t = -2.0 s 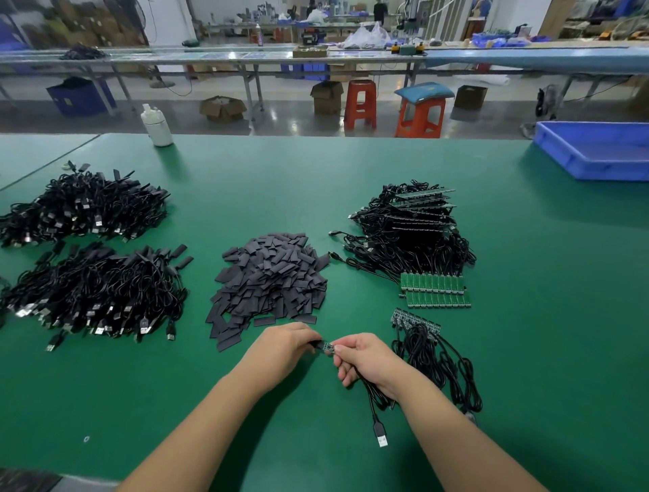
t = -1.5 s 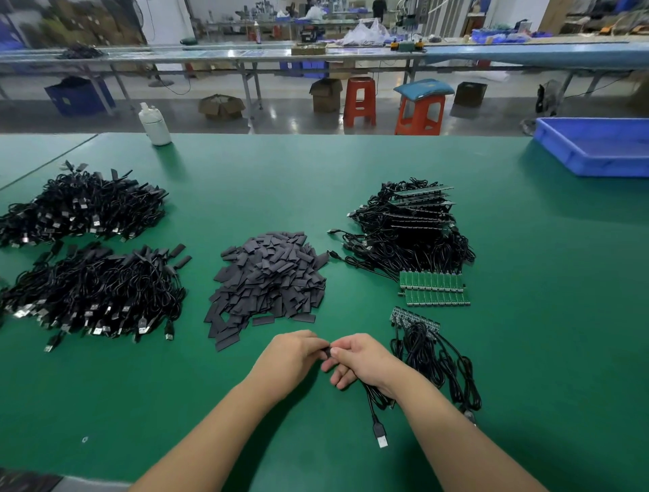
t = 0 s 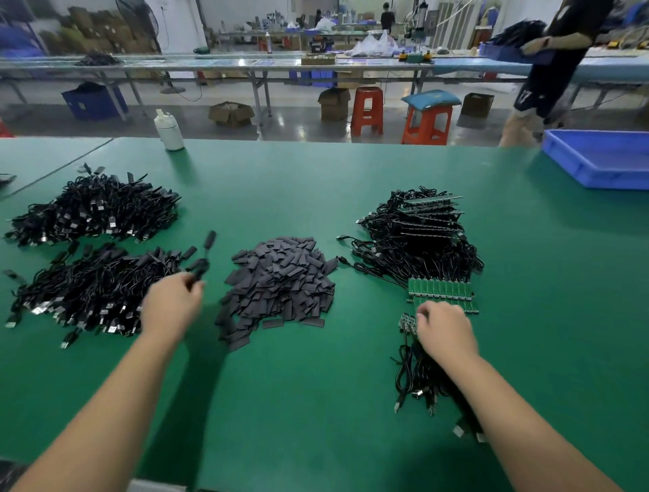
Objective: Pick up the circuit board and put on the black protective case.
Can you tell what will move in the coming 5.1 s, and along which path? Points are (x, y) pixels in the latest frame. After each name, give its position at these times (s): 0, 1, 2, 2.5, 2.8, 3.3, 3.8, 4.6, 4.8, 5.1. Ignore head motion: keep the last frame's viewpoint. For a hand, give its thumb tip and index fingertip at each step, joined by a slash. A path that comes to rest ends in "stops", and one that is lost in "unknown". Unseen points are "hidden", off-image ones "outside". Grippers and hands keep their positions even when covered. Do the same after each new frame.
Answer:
black protective sleeve: (210, 239) (191, 274) stops
circuit board strip with bunch of cables: (426, 370) (420, 370) (444, 353) (450, 350) stops
black USB cable with circuit board: hidden (392, 378) (378, 351) (364, 365) (377, 383) (383, 392) (387, 396) stops
black protective sleeve: hidden hidden hidden hidden hidden (236, 319) (314, 334) (325, 345) stops
left hand: (201, 284)/(197, 283) (387, 319)/(384, 322) (374, 300)/(376, 306) (326, 293)/(329, 298) (251, 323)/(243, 312) (232, 319)/(232, 316) (302, 339)/(310, 319) (321, 348)/(325, 336) (320, 347)/(324, 333) (322, 348)/(329, 335)
right hand: (421, 315)/(418, 314) (397, 316)/(398, 317) (414, 283)/(412, 274) (340, 314)/(334, 317) (347, 334)/(345, 332) (347, 347)/(343, 337) (346, 355)/(338, 345) stops

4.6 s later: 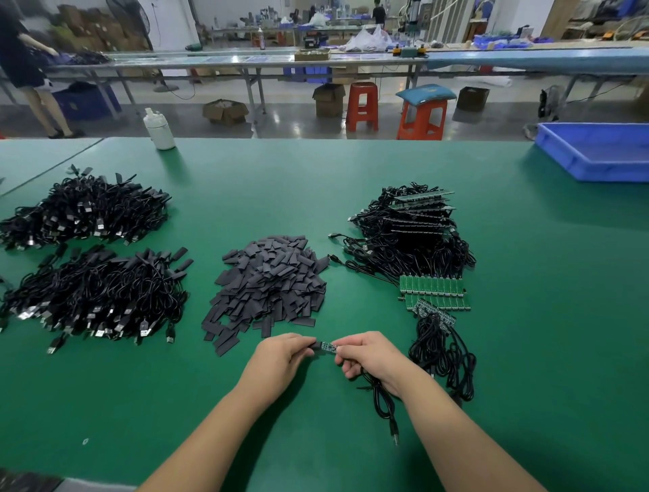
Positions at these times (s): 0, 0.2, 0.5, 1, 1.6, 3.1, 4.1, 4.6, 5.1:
circuit board strip with bunch of cables: (441, 347) (441, 347) (441, 347) (441, 347) (441, 347) (441, 347) (441, 347) (441, 347) (438, 360)
black USB cable with circuit board: (380, 396) (381, 397) (381, 397) (383, 398) (382, 397) (382, 397) (369, 379) (322, 335) (144, 304)
black protective sleeve: (315, 345) (315, 346) (318, 348) (319, 344) (330, 350) (328, 354) (344, 314) (334, 277) (257, 283)
left hand: (310, 348)/(315, 336) (310, 347)/(314, 333) (312, 348)/(319, 335) (309, 345)/(317, 340) (323, 354)/(332, 348) (328, 355)/(335, 347) (330, 342)/(330, 326) (316, 340)/(320, 333) (136, 301)/(125, 301)
right hand: (338, 354)/(331, 347) (337, 354)/(330, 346) (337, 355)/(330, 347) (337, 356)/(329, 349) (337, 354)/(330, 351) (338, 357)/(331, 356) (341, 329)/(335, 325) (349, 294)/(343, 288) (423, 313)/(428, 302)

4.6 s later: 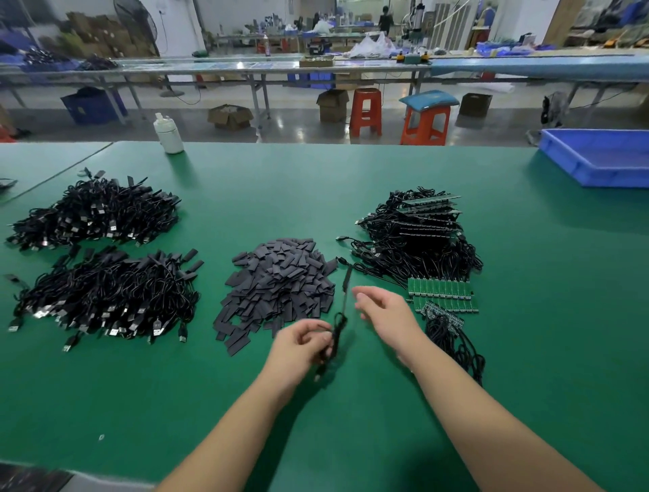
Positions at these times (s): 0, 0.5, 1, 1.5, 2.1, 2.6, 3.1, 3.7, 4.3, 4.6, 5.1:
circuit board strip with bunch of cables: (453, 343) (448, 361) (447, 359) (437, 360) (430, 357) (447, 350) (459, 344) stops
black USB cable with circuit board: (334, 335) (157, 304) (166, 309) hidden hidden hidden hidden hidden hidden hidden hidden
black protective sleeve: (347, 278) (271, 284) (207, 289) stops
black USB cable with circuit board: hidden hidden hidden hidden (396, 355) (363, 334) (359, 344) (384, 377) (391, 388) stops
black protective sleeve: hidden hidden hidden hidden hidden hidden hidden hidden (241, 324) (310, 337) (329, 347)
left hand: (328, 340)/(331, 333) (150, 301)/(139, 300) (197, 301)/(196, 289) (369, 317)/(366, 303) (394, 304)/(395, 317) (358, 292)/(363, 297) (362, 304)/(367, 307) (255, 320)/(256, 320) (237, 325)/(238, 323) (305, 336)/(312, 327) (326, 346)/(329, 339)
right hand: (359, 295)/(354, 290) (431, 315)/(436, 304) (424, 323)/(439, 304) (408, 308)/(408, 309) (399, 297)/(397, 304) (429, 288)/(425, 295) (398, 284)/(387, 288) (351, 340)/(345, 339) (349, 349)/(344, 345) stops

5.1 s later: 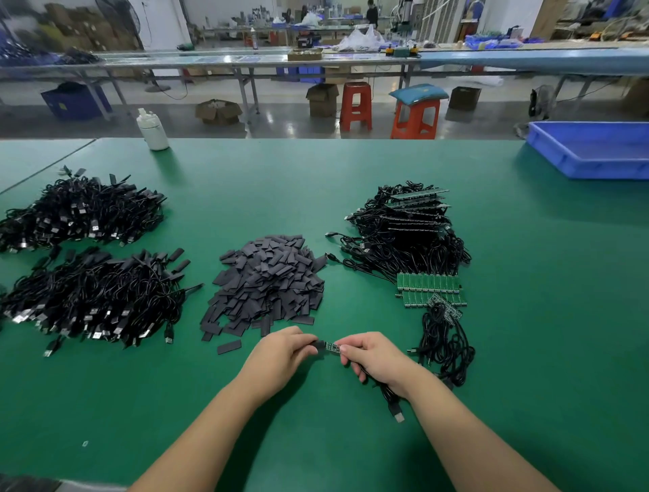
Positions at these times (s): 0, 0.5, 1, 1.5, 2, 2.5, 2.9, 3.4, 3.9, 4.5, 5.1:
black USB cable with circuit board: (384, 387) (385, 389) (387, 390) (387, 391) (381, 391) (380, 392) (377, 388) (377, 386) (377, 388) (377, 390) (367, 388)
black protective sleeve: (318, 345) (320, 348) (322, 350) (331, 353) (335, 351) (335, 352) (332, 352) (332, 351) (330, 353) (333, 354) (334, 347)
left hand: (315, 344)/(319, 336) (315, 346)/(321, 340) (316, 350)/(324, 341) (328, 351)/(332, 349) (329, 346)/(343, 342) (332, 349)/(345, 340) (331, 351)/(337, 345) (332, 351)/(338, 343) (330, 349)/(334, 341) (332, 356)/(340, 344) (328, 351)/(335, 318)
right hand: (342, 348)/(331, 345) (342, 348)/(332, 346) (341, 350)/(331, 349) (341, 351)/(332, 349) (349, 352)/(329, 347) (347, 352)/(330, 352) (340, 350)/(332, 360) (340, 353)/(333, 359) (339, 353)/(337, 353) (342, 353)/(333, 352) (343, 355)/(331, 359)

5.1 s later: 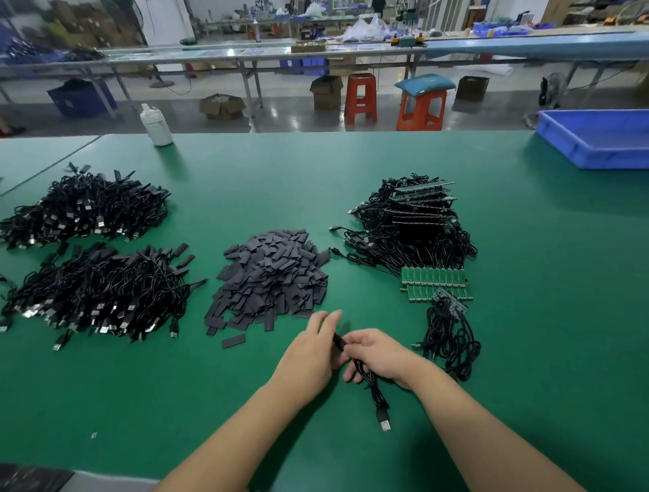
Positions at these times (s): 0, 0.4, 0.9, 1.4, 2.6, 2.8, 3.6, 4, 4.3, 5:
circuit board strip with bunch of cables: (450, 333) (450, 333) (446, 342) (448, 343) (414, 338) (415, 336) (434, 323) (422, 317) (418, 326) (435, 283)
black USB cable with circuit board: (370, 382) (344, 333) (167, 284) (159, 289) hidden hidden hidden hidden hidden hidden
black protective sleeve: (338, 341) (349, 285) (188, 257) (184, 262) hidden hidden hidden hidden hidden hidden
black USB cable with circuit board: hidden hidden hidden hidden hidden (391, 333) (398, 306) (401, 307) (392, 314) (371, 328)
left hand: (332, 346)/(338, 312) (341, 339)/(341, 332) (172, 280)/(168, 282) (183, 286)/(169, 290) (372, 288)/(370, 276) (383, 292)/(381, 302) (373, 284)/(376, 297) (390, 315)/(404, 306) (378, 284)/(382, 278) (347, 292)/(354, 300)
right hand: (346, 349)/(334, 353) (346, 300)/(334, 298) (435, 299)/(455, 296) (428, 308)/(462, 296) (389, 286)/(386, 289) (389, 283)/(385, 286) (416, 259)/(411, 265) (397, 259)/(394, 268) (388, 272)/(389, 278) (424, 235)/(419, 244)

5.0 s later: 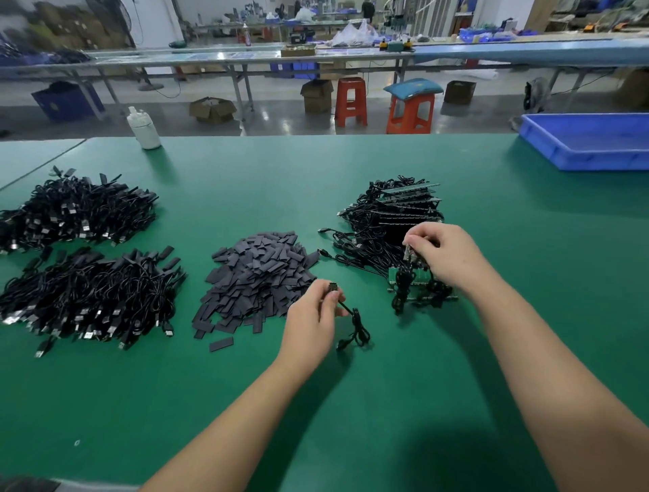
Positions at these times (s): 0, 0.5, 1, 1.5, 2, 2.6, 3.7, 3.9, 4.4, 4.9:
circuit board strip with bunch of cables: (418, 282) (424, 317) stops
black USB cable with circuit board: (357, 328) (376, 349) (376, 351) (397, 363) (386, 375) (387, 384) (385, 386) stops
black protective sleeve: (221, 344) (221, 344) (221, 344) (223, 343) (268, 344) (314, 347) (319, 343) (319, 342) (322, 345) (325, 345)
left hand: (333, 292)/(340, 300) (352, 305)/(357, 314) (336, 300)/(337, 306) (226, 343)/(219, 338) (264, 349)/(275, 341) (313, 348)/(315, 339) (324, 343)/(323, 342) (323, 346)/(322, 342) (324, 349)/(326, 345) (328, 340)/(329, 353)
right hand: (408, 235)/(403, 245) (399, 272)/(394, 268) (335, 303)/(327, 312) (354, 331)/(351, 334) (344, 343)/(336, 336) (340, 348)/(331, 341) (344, 345)/(334, 334) (343, 346)/(333, 334) (344, 343)/(335, 333) (339, 345)/(330, 339)

